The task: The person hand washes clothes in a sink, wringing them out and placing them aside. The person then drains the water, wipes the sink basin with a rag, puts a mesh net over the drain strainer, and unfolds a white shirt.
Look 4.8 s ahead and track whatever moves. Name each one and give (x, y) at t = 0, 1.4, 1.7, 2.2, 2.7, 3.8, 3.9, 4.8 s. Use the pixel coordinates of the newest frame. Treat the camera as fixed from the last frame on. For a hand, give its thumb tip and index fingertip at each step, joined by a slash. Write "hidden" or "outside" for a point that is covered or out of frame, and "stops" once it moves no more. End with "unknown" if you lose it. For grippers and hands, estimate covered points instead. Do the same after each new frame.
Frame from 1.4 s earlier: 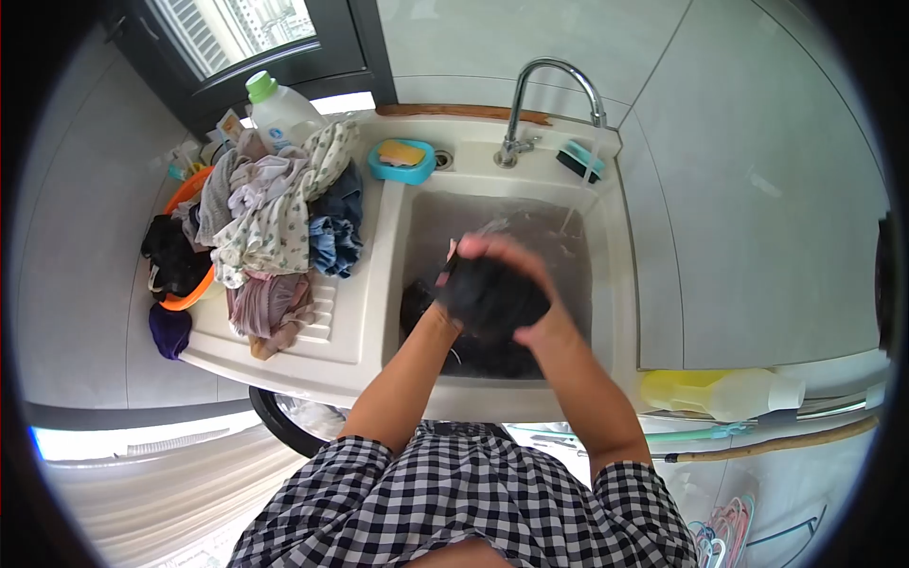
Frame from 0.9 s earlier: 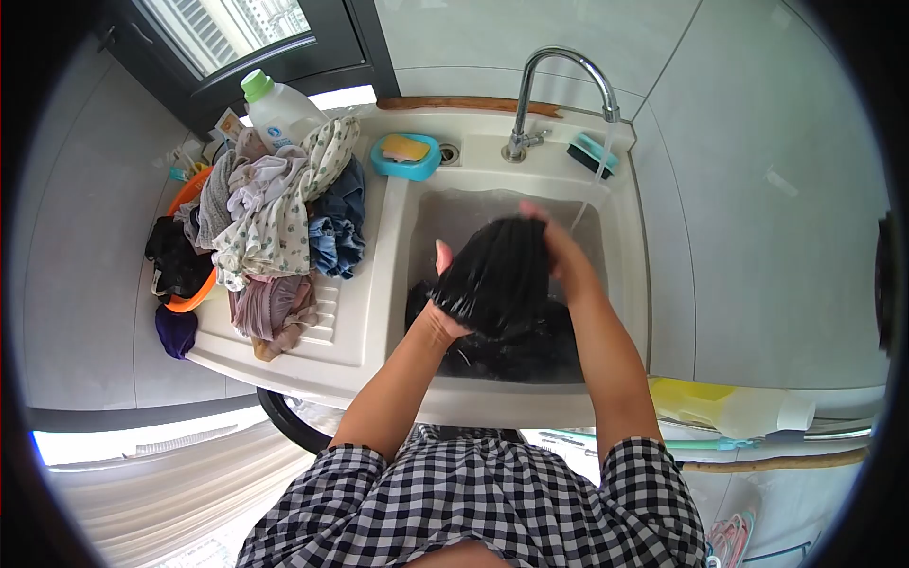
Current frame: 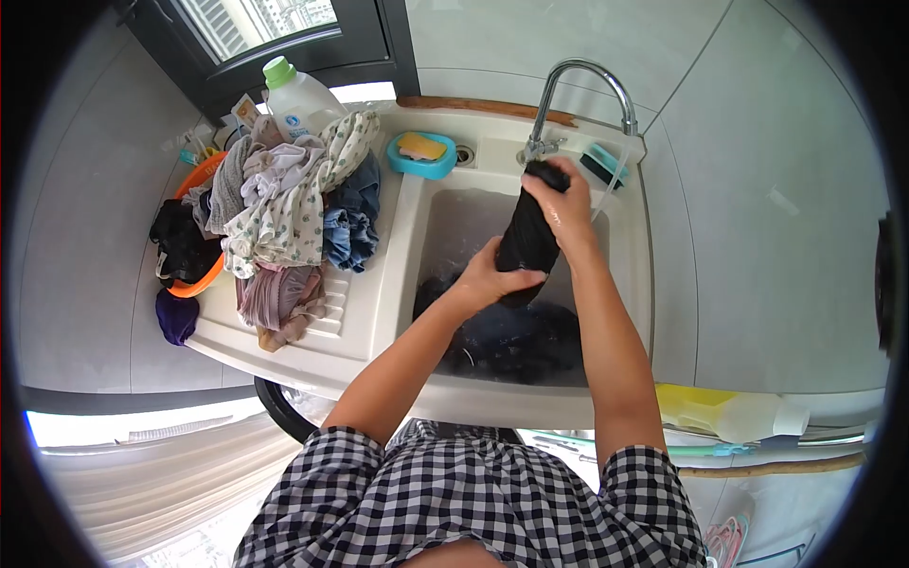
black cloth garment: (530, 236) (467, 301) (161, 196) (175, 222) (175, 222) (175, 222) (175, 222) hidden
small black sock: hidden hidden hidden hidden (527, 324) (463, 314) (443, 335) (173, 162)
black garment with white trim: (508, 345) (508, 345) (504, 325) (521, 310) (569, 269) (508, 281) stops
left hand: (534, 274)/(517, 249) (451, 325)/(453, 315) (159, 177)/(152, 168) (225, 220)/(217, 195) (532, 338)/(518, 312) (460, 280)/(484, 289) (456, 286)/(480, 294) (146, 155)/(161, 149)
right hand: (526, 183)/(537, 171) (467, 272)/(458, 271) (437, 327)/(446, 301) (583, 263)/(581, 248) (640, 237)/(621, 220) (453, 305)/(461, 293) (425, 332)/(434, 324) (526, 326)/(533, 314)

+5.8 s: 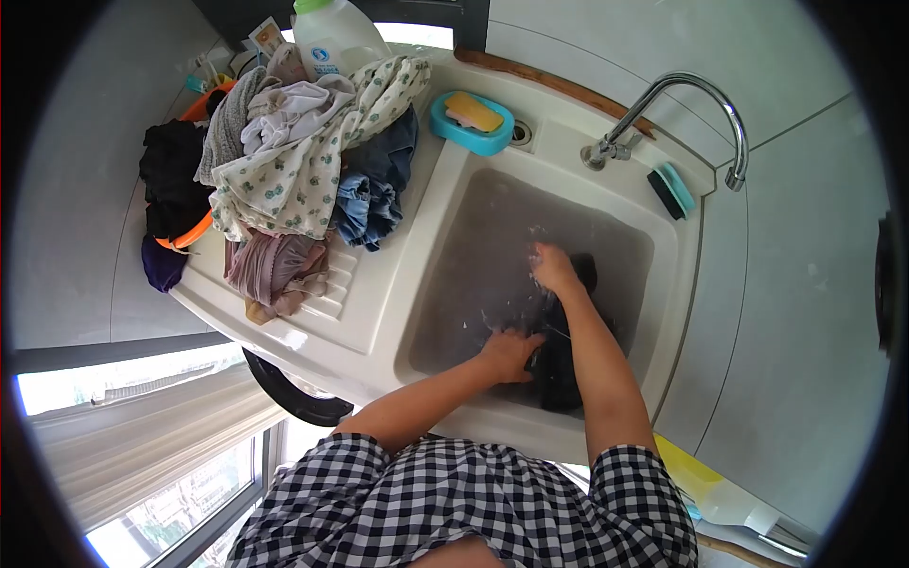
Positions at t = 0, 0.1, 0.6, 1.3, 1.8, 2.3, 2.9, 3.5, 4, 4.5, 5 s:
black garment with white trim: (560, 348) (560, 348) (556, 381) (538, 394) (534, 380) (551, 383) (570, 396) (575, 385) (562, 370) (572, 370) (565, 379)
beige rag: hidden hidden (521, 292) (550, 162) stops
drain strainer with mesh net: hidden hidden hidden hidden hidden hidden (628, 199) (579, 219) (572, 233) (683, 152) (645, 168)
left hand: (527, 375)/(538, 340) (519, 382)/(526, 357) (493, 384)/(491, 367) (484, 381)/(477, 365) (482, 386)/(474, 372) (479, 384)/(470, 372) (479, 384)/(469, 372) (486, 381)/(476, 367) stops
right hand: (532, 260)/(532, 249) (533, 284)/(536, 274) (519, 296)/(531, 271) (567, 115)/(591, 99) (523, 318)/(527, 316) (525, 306)/(529, 295) (655, 192)/(640, 186) (614, 173)/(625, 165) (574, 229)/(571, 237) (692, 172)/(682, 174) (643, 181)/(640, 183)

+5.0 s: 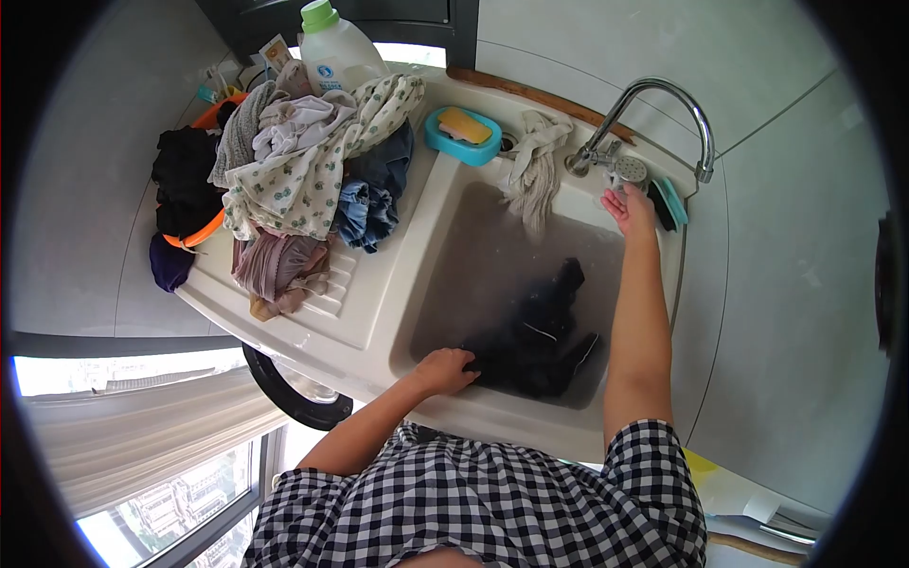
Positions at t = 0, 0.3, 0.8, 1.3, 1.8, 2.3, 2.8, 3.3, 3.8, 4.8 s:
black garment with white trim: (537, 345) (536, 348) (496, 334) (512, 312) (517, 298) (519, 287) (525, 297) (733, 361) (737, 275) (625, 305)
left hand: (478, 375)/(469, 362) (479, 353)/(472, 338) (452, 304)/(446, 297) (446, 261)/(442, 258) (465, 255)/(474, 253) (463, 280)/(455, 238) (469, 336)/(480, 316) (819, 313)/(825, 268) (864, 298)/(865, 241) (599, 243)/(645, 296)
right hand: (625, 185)/(622, 187) (631, 203)/(663, 190) (518, 323)/(524, 314) (605, 280)/(620, 264) (592, 270)/(597, 262) (531, 359)/(527, 338) (560, 375)/(561, 359) (838, 357)/(878, 307) (603, 315)/(677, 263) (715, 258)/(685, 211)

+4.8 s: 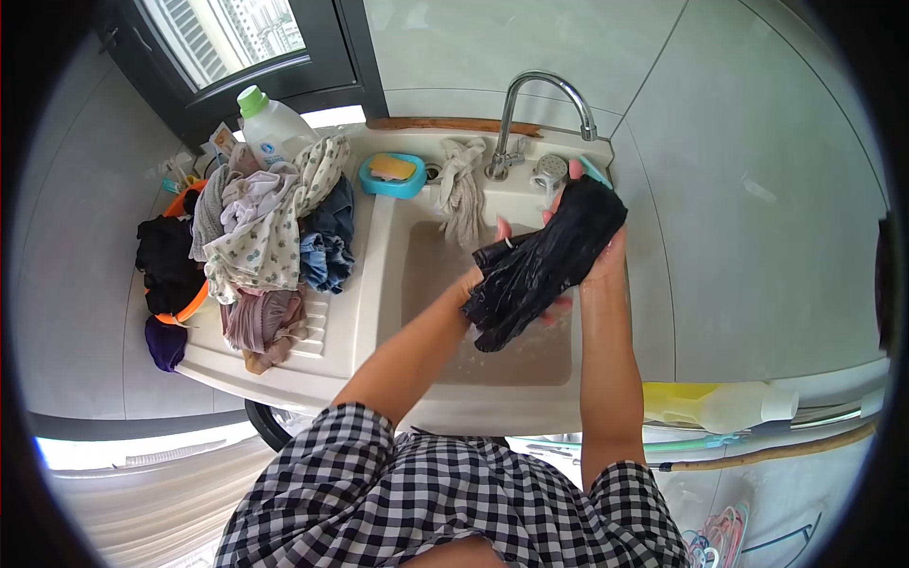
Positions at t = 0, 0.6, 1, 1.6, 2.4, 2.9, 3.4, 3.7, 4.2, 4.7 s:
black garment with white trim: (547, 263) (530, 291) (527, 291) (498, 262) (520, 281) (504, 330) (233, 231) (141, 229) (168, 241) (168, 241)
left hand: (506, 220)/(566, 252) (538, 280)/(549, 286) (503, 282)/(551, 279) (500, 287)/(508, 297) (562, 349)/(572, 334) (548, 377)/(545, 371) (226, 215)/(213, 195) (150, 238)/(139, 224) (160, 255)/(141, 235) (352, 352)/(355, 322)
right hand: (611, 194)/(573, 167) (550, 236)/(538, 225) (578, 211)/(559, 186) (486, 219)/(497, 201) (498, 237)/(508, 257) (453, 309)/(471, 311) (510, 317)/(514, 314) (497, 343)/(504, 337) (506, 340)/(515, 333) (500, 362)/(509, 368)

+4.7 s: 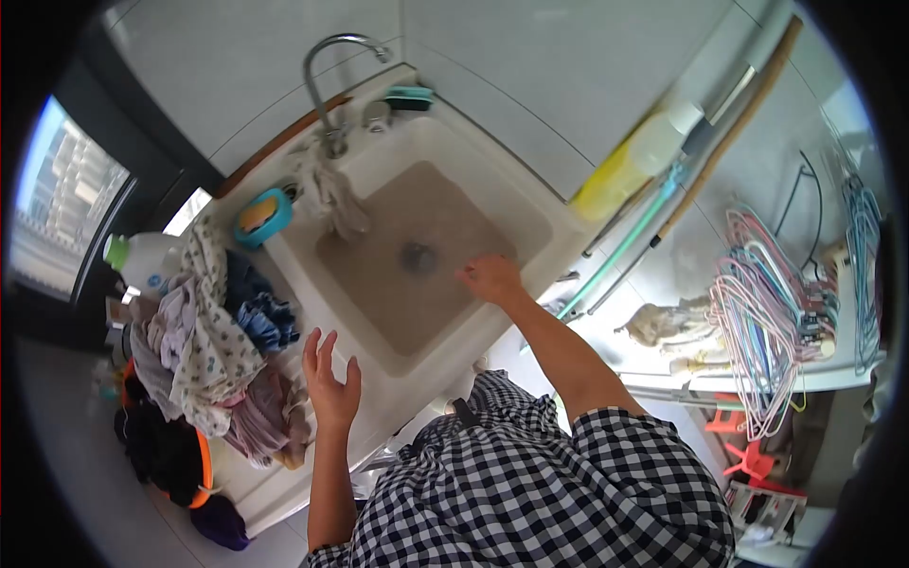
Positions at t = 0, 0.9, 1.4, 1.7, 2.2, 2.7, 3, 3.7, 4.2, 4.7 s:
beige rag: (330, 192) (330, 192) (330, 192) (330, 192) (353, 193) (389, 259) stops
left hand: (348, 363)/(328, 334) (352, 324)/(335, 301) (346, 324)/(333, 306) (351, 330)/(337, 315) (342, 312)/(335, 305) (359, 312)/(342, 299) (418, 313)/(399, 292) unknown
right hand: (461, 273)/(472, 274) (475, 282)/(473, 283) (472, 287)/(470, 288) (482, 294)/(480, 293) (469, 278)/(467, 272) (559, 366)/(555, 365) (618, 442)/(614, 443) unknown

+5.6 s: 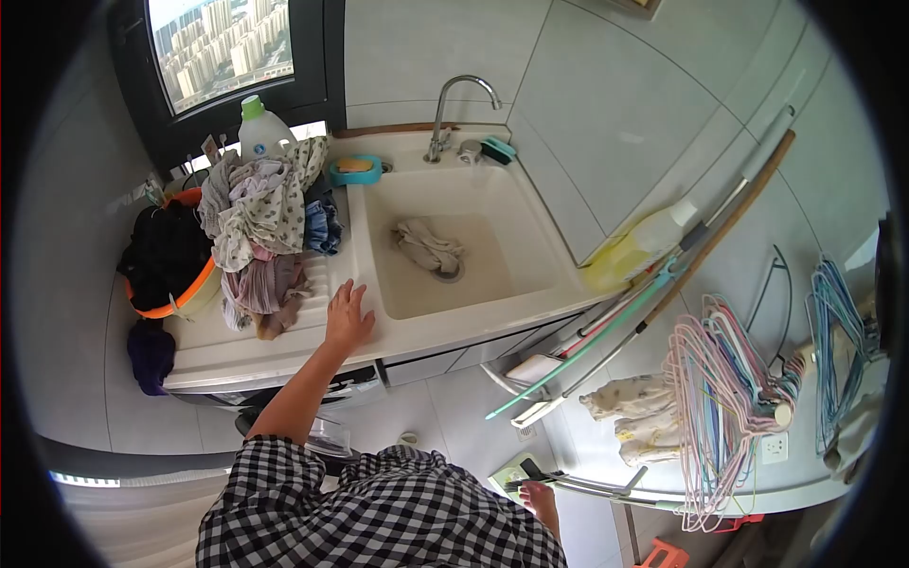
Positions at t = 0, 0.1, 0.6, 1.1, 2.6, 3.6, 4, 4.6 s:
beige rag: (428, 247) (428, 247) (428, 247) (414, 235) (474, 288) (489, 287) (490, 279) (479, 277)
left hand: (368, 315)/(362, 287) (367, 306)/(358, 277) (378, 265)/(358, 237) (375, 260)/(359, 229) unknown
right hand: (526, 485)/(522, 485) (529, 469)/(524, 468) (516, 285)/(507, 285) (425, 256)/(428, 230) (507, 298)/(484, 282) (508, 293)/(488, 290) (481, 288)/(466, 280) (469, 267)/(456, 256)

